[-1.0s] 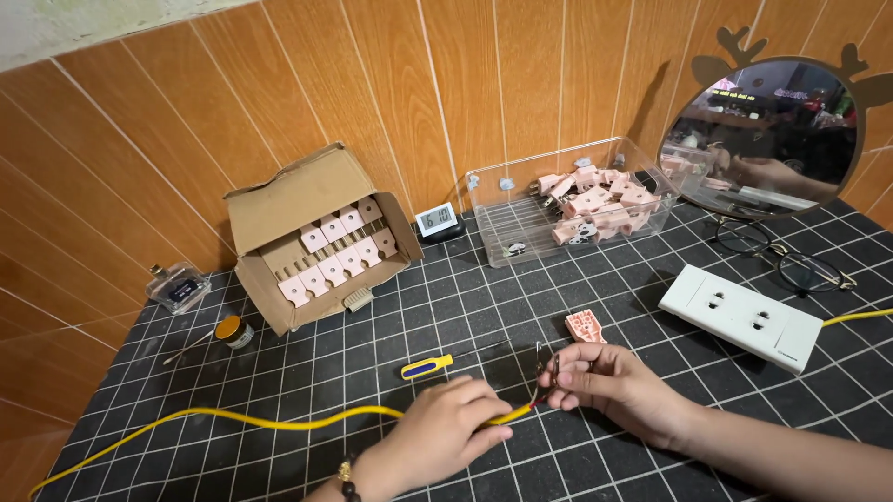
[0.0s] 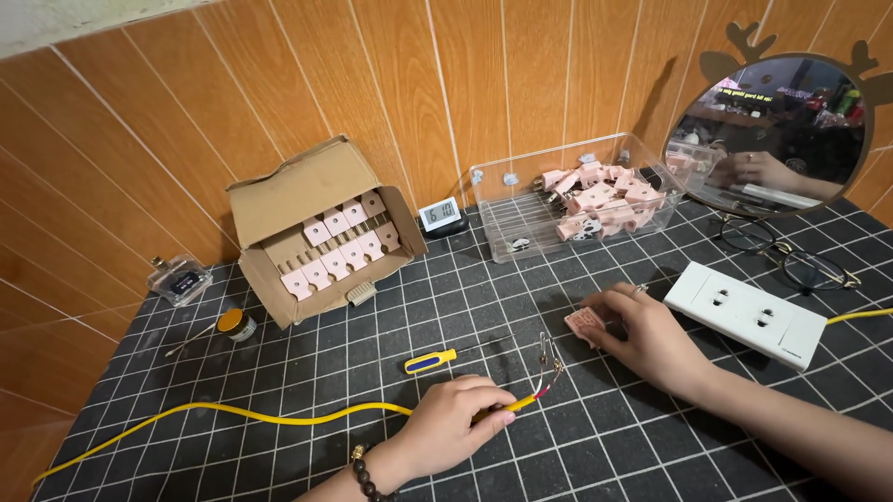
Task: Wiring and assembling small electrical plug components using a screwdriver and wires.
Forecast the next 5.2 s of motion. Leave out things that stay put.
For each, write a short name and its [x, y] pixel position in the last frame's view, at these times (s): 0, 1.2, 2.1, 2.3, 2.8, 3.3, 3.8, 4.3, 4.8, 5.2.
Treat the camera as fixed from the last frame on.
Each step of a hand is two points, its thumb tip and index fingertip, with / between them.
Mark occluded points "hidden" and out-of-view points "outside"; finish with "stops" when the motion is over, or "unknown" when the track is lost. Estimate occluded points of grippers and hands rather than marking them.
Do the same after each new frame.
yellow electrical cable: [300, 421] [301, 428] [299, 434] [300, 436] [301, 455] [316, 438] [326, 439] [414, 442] [444, 453] [318, 447]
pink plug housing base: [585, 323] [549, 357] [548, 362] [548, 364] [550, 363] [554, 365] [549, 379] stops
pink plug cover half: hidden [587, 323] [587, 323] [587, 323] [587, 323] [587, 323] [587, 323] [587, 323] [557, 326] [527, 330]
left hand: [513, 416]/[516, 407] [507, 398]/[528, 374] [500, 404]/[526, 383] [505, 406]/[528, 387] [519, 431]/[544, 399] [537, 342]/[539, 338] [542, 359]/[546, 357] [559, 322]/[561, 292] [595, 330]/[587, 323] [541, 356]/[535, 315]
right hand: [584, 336]/[582, 308] [540, 377]/[527, 367] [545, 364]/[525, 370] [542, 366]/[530, 380] [550, 360]/[524, 352] [552, 359]/[524, 367] [544, 373]/[522, 390] [538, 379]/[529, 399] [536, 385]/[530, 407] [540, 377]/[529, 395]

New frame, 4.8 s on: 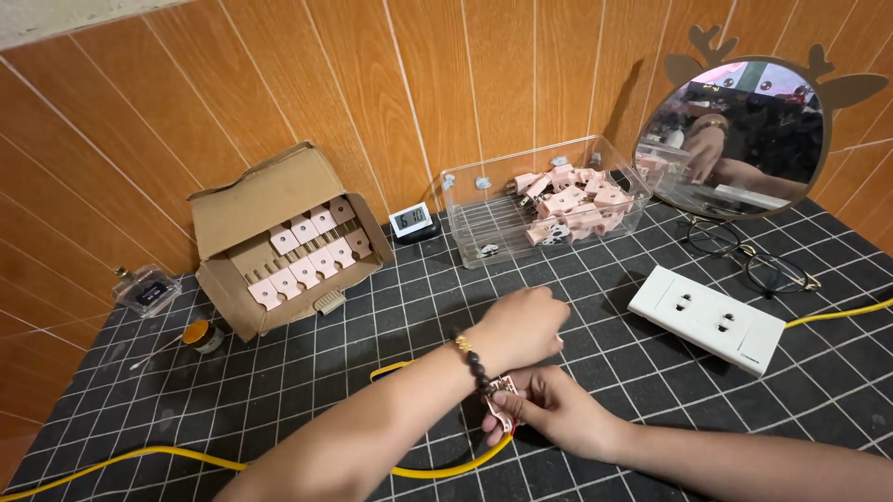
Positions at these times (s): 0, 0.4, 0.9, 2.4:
yellow electrical cable: [398, 471] [264, 471] [273, 469] [266, 454]
pink plug cover half: [512, 339] [478, 345] [459, 396] [495, 390]
left hand: [556, 339]/[549, 332] [492, 372]/[488, 329] [465, 412]/[468, 388] [494, 395]/[489, 366]
right hand: [492, 399]/[487, 421] [495, 391]/[485, 409] [494, 389]/[481, 403] [489, 418]/[467, 398]

